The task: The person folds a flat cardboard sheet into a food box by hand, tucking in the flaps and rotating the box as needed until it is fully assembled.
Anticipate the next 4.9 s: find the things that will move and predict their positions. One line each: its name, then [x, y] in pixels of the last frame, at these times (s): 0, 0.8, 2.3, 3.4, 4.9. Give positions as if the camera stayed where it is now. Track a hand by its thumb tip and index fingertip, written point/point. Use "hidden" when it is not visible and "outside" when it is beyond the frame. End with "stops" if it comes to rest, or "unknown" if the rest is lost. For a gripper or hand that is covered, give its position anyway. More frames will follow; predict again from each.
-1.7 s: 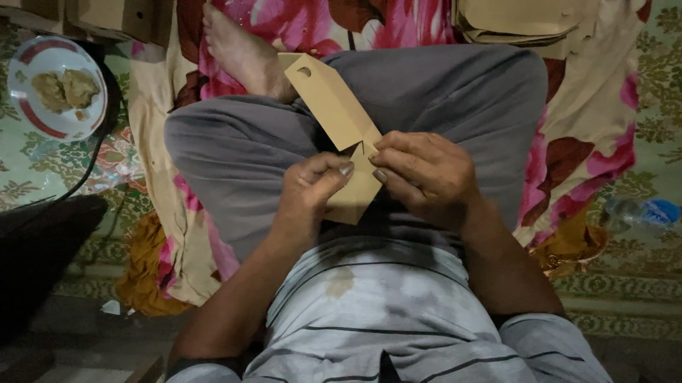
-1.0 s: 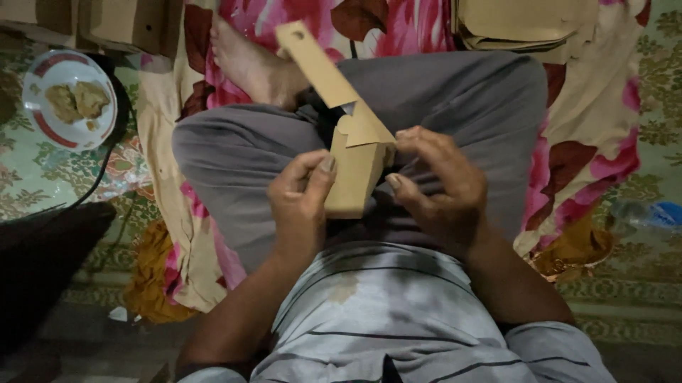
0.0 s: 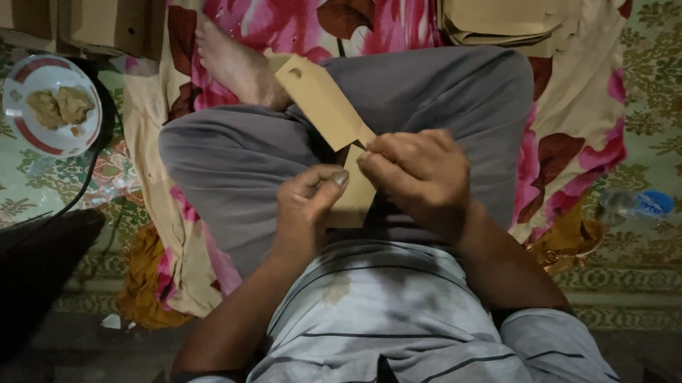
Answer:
brown cardboard food box: [339, 138] [338, 144] [336, 143] [330, 148] [325, 152]
left hand: [345, 178]/[347, 176] [344, 185]/[348, 177] [343, 193]/[344, 178] [347, 192]/[341, 182] [346, 201]/[347, 193]
right hand: [365, 162]/[362, 159] [369, 175]/[358, 174] [369, 179]/[364, 178] [365, 189]/[361, 173] [364, 180]/[367, 174]

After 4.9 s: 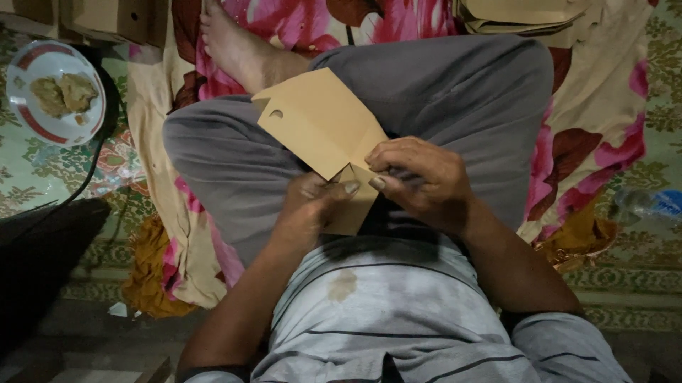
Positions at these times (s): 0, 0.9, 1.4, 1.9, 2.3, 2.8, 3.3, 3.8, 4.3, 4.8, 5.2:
brown cardboard food box: [330, 144] [364, 145] [355, 139] [352, 143] [308, 88] [369, 107] [359, 105] [356, 106] [333, 118] [348, 128] [376, 129]
left hand: [351, 194]/[352, 186] [390, 194]/[384, 201] [353, 190]/[366, 209] [358, 180]/[368, 172] [341, 175]/[356, 183] [361, 172]/[360, 177] [355, 170]/[356, 175] [366, 174]/[356, 159] [349, 136]/[347, 122] [348, 151]/[348, 164] [363, 220]/[364, 220]
right hand: [370, 173]/[374, 167] [400, 117]/[393, 122] [400, 116]/[389, 120] [390, 126]/[383, 129] [450, 92]/[435, 99] [461, 85]/[439, 91] [412, 115]/[425, 80] [408, 120]/[420, 89] [356, 192]/[367, 156] [372, 202]/[382, 158] [433, 177]/[440, 153]

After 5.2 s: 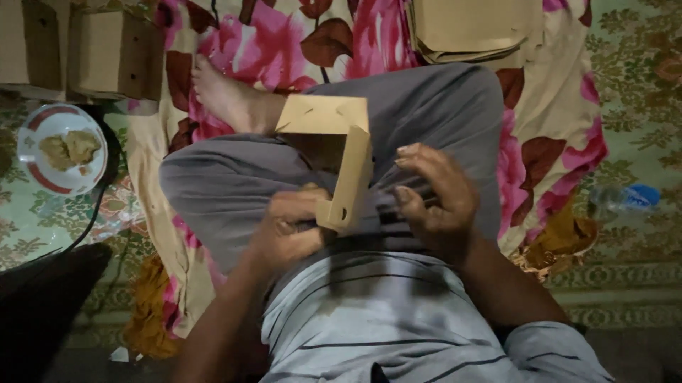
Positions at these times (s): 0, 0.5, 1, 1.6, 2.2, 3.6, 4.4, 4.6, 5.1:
brown cardboard food box: [339, 149] [363, 135] [378, 130] [370, 158] [358, 152] [345, 189] [326, 135] [325, 118] [280, 175]
left hand: [336, 229]/[339, 231] [343, 242]/[351, 233] [358, 229]/[365, 226] [341, 213]/[335, 208] [322, 187]/[316, 181] [322, 254]/[326, 229] [311, 177]/[307, 177] [320, 201]/[323, 170] [374, 213]/[359, 196]
right hand: [396, 186]/[401, 164] [366, 210]/[354, 182] [376, 188]/[372, 182] [385, 200]/[374, 188] [345, 183]/[335, 196] [365, 234]/[358, 225] [345, 211]/[350, 170] [309, 203]/[335, 149] [356, 170]/[350, 157]

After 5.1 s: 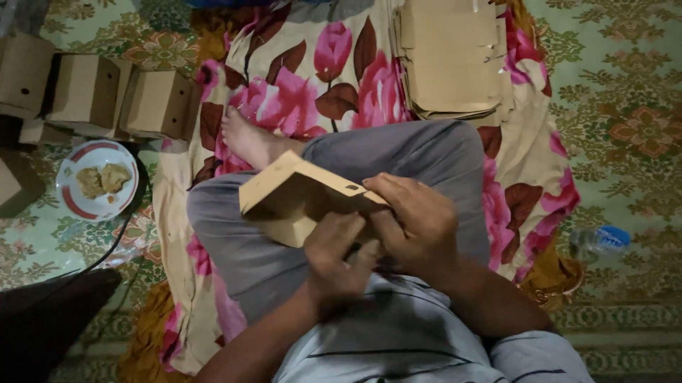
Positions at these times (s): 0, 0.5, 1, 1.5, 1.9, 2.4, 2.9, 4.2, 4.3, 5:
brown cardboard food box: [304, 197] [336, 197] [335, 193] [333, 191] [330, 190] [329, 187] [329, 189] [423, 151] [415, 158] [403, 171]
left hand: [382, 236]/[369, 220] [336, 204]/[351, 220] [344, 199]/[353, 217] [339, 195]/[348, 216] [336, 191]/[340, 213] [341, 195]/[348, 210] [343, 188]/[346, 216] [424, 232]/[412, 233] [420, 237]/[411, 238] [388, 237]/[398, 233]
right hand: [368, 196]/[364, 184] [374, 227]/[365, 214] [371, 227]/[375, 220] [368, 224]/[372, 220] [364, 229]/[363, 222] [358, 225]/[358, 218] [353, 218]/[362, 207] [423, 255]/[421, 250] [427, 251]/[423, 247] [432, 228]/[431, 247]

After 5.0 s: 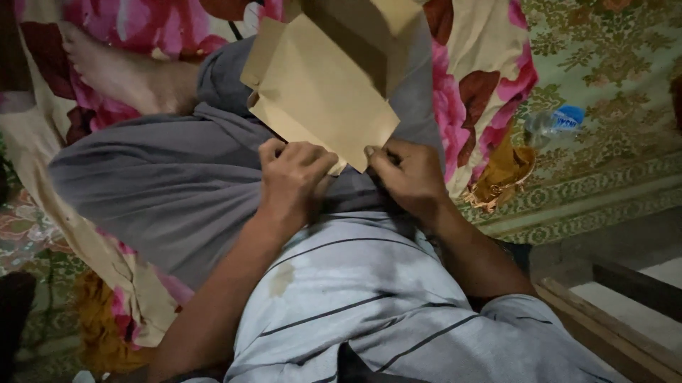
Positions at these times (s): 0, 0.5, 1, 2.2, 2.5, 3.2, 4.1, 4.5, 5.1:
brown cardboard food box: [328, 80] [325, 79] [318, 74] [305, 76] [301, 76] [299, 74] [295, 80] stops
left hand: [328, 169]/[338, 162] [334, 159]/[334, 163] [330, 154]/[333, 157] [325, 150]/[324, 153] [320, 147]/[322, 151] [325, 151]/[333, 149] [321, 150]/[326, 154] [317, 142]/[324, 141] [326, 154]/[328, 146]
right hand: [375, 151]/[378, 172] [370, 158]/[370, 166] [364, 156]/[361, 158] [352, 152]/[347, 152] [347, 153]/[342, 154] [342, 154]/[340, 153] [339, 158]/[345, 143] stops

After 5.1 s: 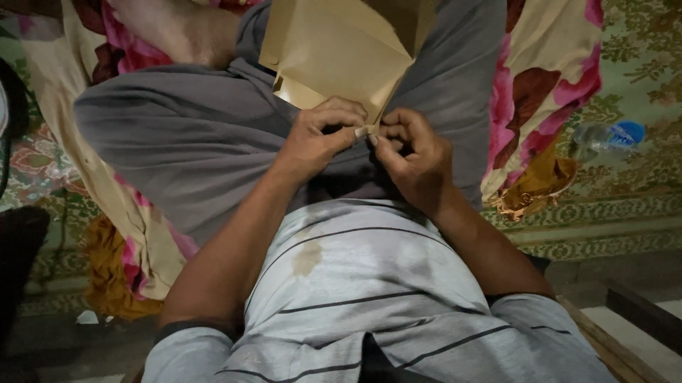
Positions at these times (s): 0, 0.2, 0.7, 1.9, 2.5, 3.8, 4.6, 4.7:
brown cardboard food box: [343, 48] [345, 49] [348, 49] [334, 42] [334, 38] [326, 35] [325, 42] [325, 42]
left hand: [361, 133]/[365, 124] [361, 132]/[365, 125] [360, 134]/[367, 126] [324, 142]/[326, 132] [340, 137]/[342, 138] [334, 128]/[337, 125] [327, 131]/[332, 137] [328, 132]/[332, 133]
right hand: [376, 140]/[386, 121] [372, 138]/[383, 126] [373, 135]/[379, 133] [370, 123]/[370, 128] [376, 120]/[370, 127] [364, 116]/[361, 122] stops

